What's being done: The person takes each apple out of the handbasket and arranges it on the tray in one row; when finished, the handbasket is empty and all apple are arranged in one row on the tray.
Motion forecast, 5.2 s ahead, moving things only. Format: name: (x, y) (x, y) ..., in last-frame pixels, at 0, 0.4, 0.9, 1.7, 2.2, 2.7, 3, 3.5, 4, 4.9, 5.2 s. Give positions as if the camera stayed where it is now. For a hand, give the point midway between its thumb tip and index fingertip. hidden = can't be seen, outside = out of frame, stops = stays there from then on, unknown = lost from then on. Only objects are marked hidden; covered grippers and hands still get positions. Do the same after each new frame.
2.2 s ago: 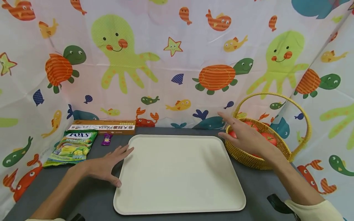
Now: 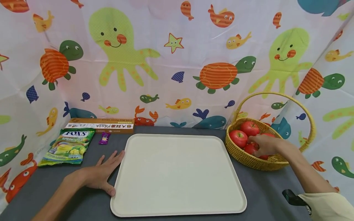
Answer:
red apple: (255, 149) (257, 146) (257, 143) (228, 145) (187, 143) (145, 153) (136, 156) (130, 159) stops
right hand: (250, 150) (251, 145) (251, 143) (224, 148) (184, 146) (145, 154) (136, 158) (128, 161) (126, 160) (141, 153) (151, 150)

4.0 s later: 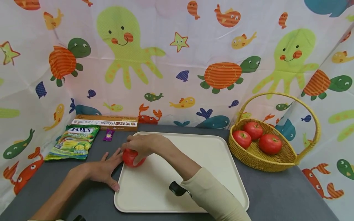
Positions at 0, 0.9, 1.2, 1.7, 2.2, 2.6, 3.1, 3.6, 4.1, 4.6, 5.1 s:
red apple: (242, 139) (242, 139) (242, 139) (242, 139) (242, 139) (242, 139) (243, 139) (242, 138) (247, 134) (245, 133) (234, 132)
right hand: (130, 157) (145, 150) (155, 148) (180, 140) (217, 131) (235, 129) (238, 133) (236, 138) (240, 134) (237, 132) (227, 132)

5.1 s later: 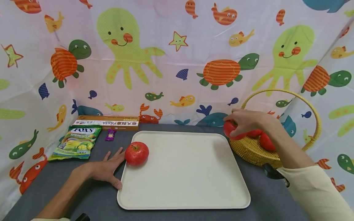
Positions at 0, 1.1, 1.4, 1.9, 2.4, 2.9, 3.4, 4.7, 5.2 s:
red apple: (234, 130) (177, 145) (171, 152) stops
right hand: (227, 130) (174, 147) (168, 154) (168, 156) (169, 154) (177, 149) (209, 135) unknown

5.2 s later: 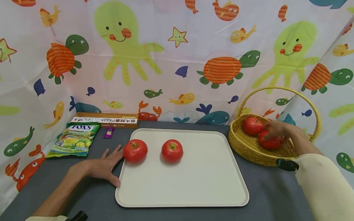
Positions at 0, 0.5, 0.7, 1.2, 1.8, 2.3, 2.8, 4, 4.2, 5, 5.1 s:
red apple: hidden (271, 135) (272, 132) (271, 127) (261, 125) (247, 126) (220, 140) (198, 152) stops

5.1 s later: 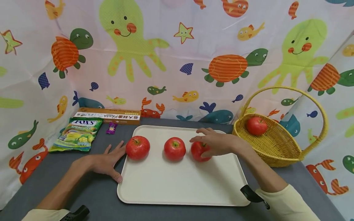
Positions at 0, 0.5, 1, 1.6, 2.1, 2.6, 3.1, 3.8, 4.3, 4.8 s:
red apple: (257, 126) (257, 126) (257, 126) (257, 126) (257, 126) (257, 125) (256, 127) (263, 120) (263, 119) (258, 126)
right hand: (198, 150) (208, 142) (220, 133) (242, 119) (253, 114) (254, 119) (253, 124) (256, 116) (257, 117) (251, 125)

